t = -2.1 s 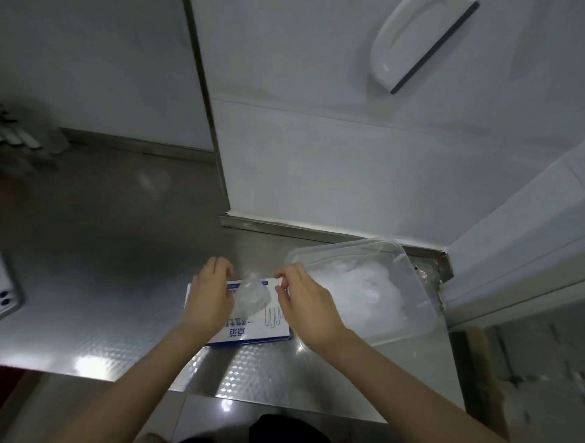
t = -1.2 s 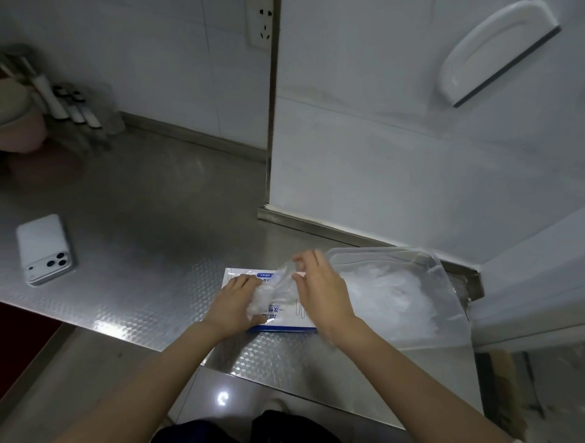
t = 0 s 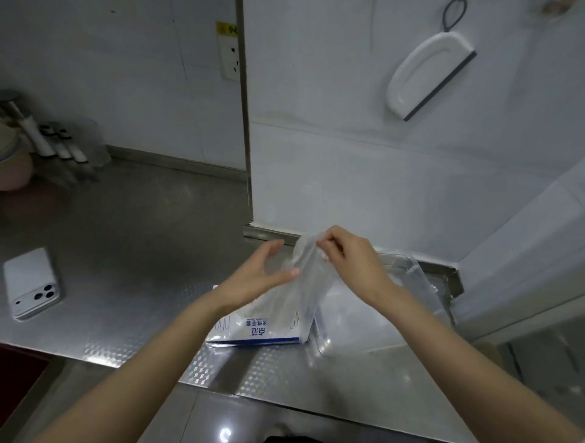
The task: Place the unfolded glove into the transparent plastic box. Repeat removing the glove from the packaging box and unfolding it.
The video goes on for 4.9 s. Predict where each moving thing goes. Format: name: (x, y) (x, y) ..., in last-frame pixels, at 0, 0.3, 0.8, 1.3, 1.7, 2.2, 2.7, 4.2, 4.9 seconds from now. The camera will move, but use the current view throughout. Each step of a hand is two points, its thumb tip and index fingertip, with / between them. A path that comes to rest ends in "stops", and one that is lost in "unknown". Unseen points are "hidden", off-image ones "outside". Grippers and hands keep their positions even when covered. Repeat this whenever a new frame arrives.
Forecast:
clear disposable glove: (300, 283) (304, 295) (320, 294) (348, 288) (377, 255) (375, 283) (360, 307) hidden hidden
clear disposable glove: hidden hidden hidden hidden hidden (267, 292) (267, 292) (261, 296) (255, 300)
left hand: (299, 272)/(289, 241) (307, 257)/(299, 267) (314, 251)/(318, 261) (338, 263)/(319, 244) (350, 227)/(354, 224) (347, 295)/(354, 299) (340, 304)/(343, 306) (235, 294)/(255, 283) (252, 321)/(253, 291)
right hand: (321, 239)/(320, 248) (334, 252)/(334, 257) (332, 275)/(322, 275) (368, 278)/(380, 271) (399, 248)/(406, 234) (410, 302)/(383, 299) (370, 303)/(370, 297) (280, 293)/(265, 275) (266, 292)/(256, 284)

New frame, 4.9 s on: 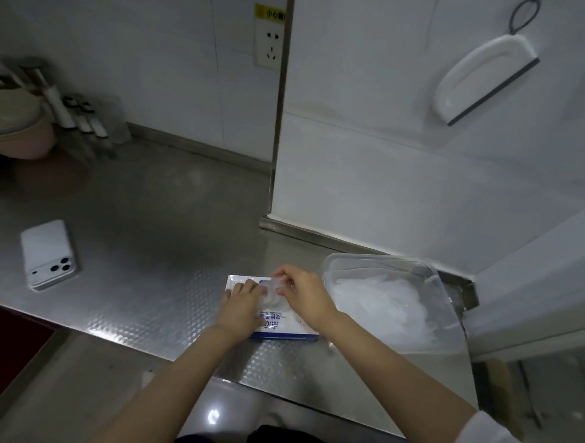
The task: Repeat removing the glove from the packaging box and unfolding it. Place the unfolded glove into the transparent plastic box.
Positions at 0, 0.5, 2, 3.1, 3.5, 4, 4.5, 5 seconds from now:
white and blue glove box: (272, 309) (272, 310) (276, 315) (283, 318) stops
clear disposable glove: (272, 294) (276, 294) (296, 286) (364, 290) (388, 280) (388, 298) (385, 313) (367, 308)
left hand: (265, 314)/(267, 284) (271, 281)/(271, 287) (276, 309)/(274, 294) (358, 255)/(360, 259) (362, 251)/(363, 259) (364, 296)/(357, 309) (358, 291)/(354, 294) (342, 283)/(337, 277)
right hand: (283, 287)/(273, 277) (282, 278)/(280, 282) (328, 267)/(320, 273) (371, 287)/(373, 278) (429, 263)/(422, 264) (400, 278)/(396, 286) (405, 287)/(421, 299) (389, 297)/(402, 295)

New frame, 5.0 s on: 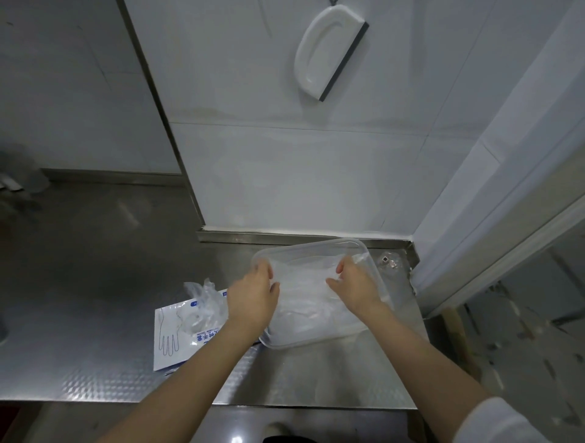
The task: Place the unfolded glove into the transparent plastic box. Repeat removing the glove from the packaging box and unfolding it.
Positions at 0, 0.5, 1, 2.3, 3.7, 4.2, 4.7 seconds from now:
clear disposable glove: (303, 292) (311, 302) (311, 300) hidden hidden hidden hidden
clear disposable glove: (204, 305) (204, 305) (204, 305) (197, 311) (242, 295) (272, 270) (310, 267)
left hand: (274, 275)/(267, 270) (292, 302)/(300, 295) (287, 319)/(296, 301) (208, 321)/(201, 299) (236, 248)/(243, 249) (242, 234)/(247, 239) (270, 230)/(271, 235)
right hand: (329, 277)/(340, 271) (313, 285)/(308, 282) (332, 318)/(317, 280) (200, 300)/(206, 296) (254, 269)/(263, 276) (315, 251)/(303, 262) (350, 239)/(349, 249)

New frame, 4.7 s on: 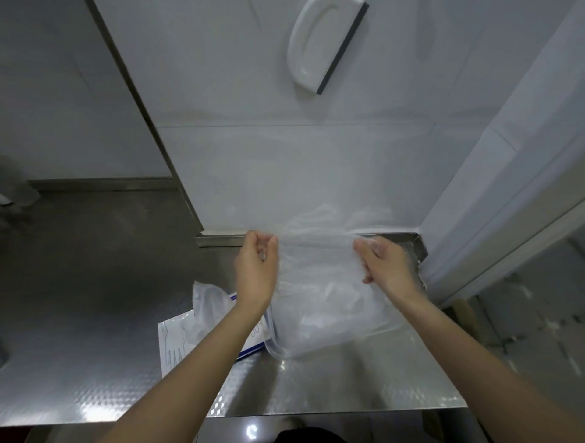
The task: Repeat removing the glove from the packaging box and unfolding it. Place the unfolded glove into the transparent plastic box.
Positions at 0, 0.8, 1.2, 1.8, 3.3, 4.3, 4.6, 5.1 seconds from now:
white and blue glove box: (212, 336) (212, 336) (212, 336) (212, 336) (230, 329) (216, 347) stops
clear disposable glove: (316, 274) (321, 296) (319, 300) (322, 299) hidden hidden hidden hidden
clear disposable glove: (210, 306) (210, 306) (210, 306) (210, 306) (229, 313) (224, 320) (217, 321) (223, 320)
left hand: (272, 235)/(274, 242) (291, 311)/(300, 294) (298, 320)/(306, 297) (294, 328)/(303, 295) (225, 308)/(218, 322) (210, 313)/(199, 320) (218, 310)/(202, 320) (203, 302)/(198, 311)
right hand: (357, 240)/(356, 250) (342, 279)/(348, 267) (324, 306)/(320, 280) (339, 308)/(335, 280) (230, 327)/(228, 300) (247, 304)/(253, 311) (215, 326)/(220, 303) (262, 312)/(264, 310)

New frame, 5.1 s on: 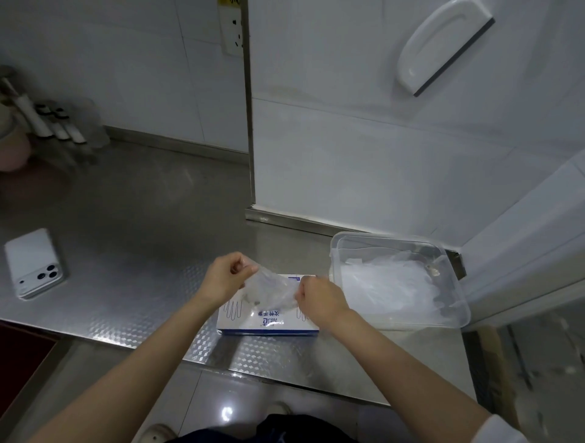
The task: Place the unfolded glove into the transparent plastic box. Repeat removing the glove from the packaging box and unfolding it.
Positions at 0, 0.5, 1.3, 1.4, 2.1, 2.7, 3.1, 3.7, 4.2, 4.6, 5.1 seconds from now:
white and blue glove box: (268, 305) (268, 305) (273, 302) (272, 301) (279, 294) stops
clear disposable glove: (268, 287) (270, 285) (309, 250) (312, 247) (343, 247) (369, 249) (376, 277) (369, 283) (358, 288) stops
left hand: (255, 266)/(250, 273) (273, 266)/(270, 258) (275, 299)/(273, 281) (279, 303)/(275, 278) (338, 227)/(327, 231) (324, 247)/(319, 252) (376, 252)/(375, 250) (354, 257)/(353, 257) (343, 265)/(359, 261) (339, 294)/(342, 291) (336, 300)/(349, 288)
right hand: (304, 288)/(305, 288) (271, 271)/(268, 280) (348, 209)/(339, 219) (356, 202)/(347, 211) (358, 217)/(346, 226) (381, 226)/(381, 233) (385, 265)/(382, 259) (394, 265)/(398, 270) (374, 272)/(376, 270) (375, 305)/(365, 296) (377, 312)/(370, 289)

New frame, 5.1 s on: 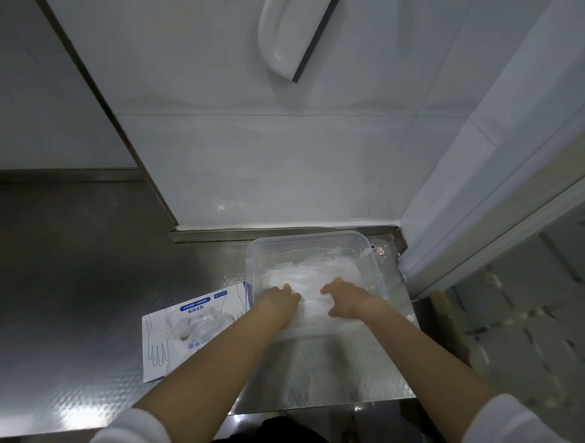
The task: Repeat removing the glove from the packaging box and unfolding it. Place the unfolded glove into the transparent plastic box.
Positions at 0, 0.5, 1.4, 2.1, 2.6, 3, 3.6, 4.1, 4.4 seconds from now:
white and blue glove box: (197, 331) (194, 330) (191, 333) (193, 343) (199, 340) stops
clear disposable glove: (203, 332) (203, 332) (201, 348) (187, 313) (192, 309) (231, 307) (262, 296) (267, 277) (271, 265)
left hand: (283, 309)/(296, 291) (183, 319)/(204, 291) (202, 350)/(200, 315) (199, 345)/(203, 311) (208, 290)/(205, 277) (240, 296)/(253, 293) (249, 252)/(261, 253) (243, 235)/(258, 236) (231, 241)/(242, 256)
right hand: (327, 310)/(319, 286) (221, 328)/(216, 311) (226, 340)/(238, 331) (248, 291)/(256, 300) (235, 298)/(240, 310) (237, 304)/(250, 261) (287, 280)/(304, 260) (271, 267)/(274, 273) (316, 248)/(326, 261)

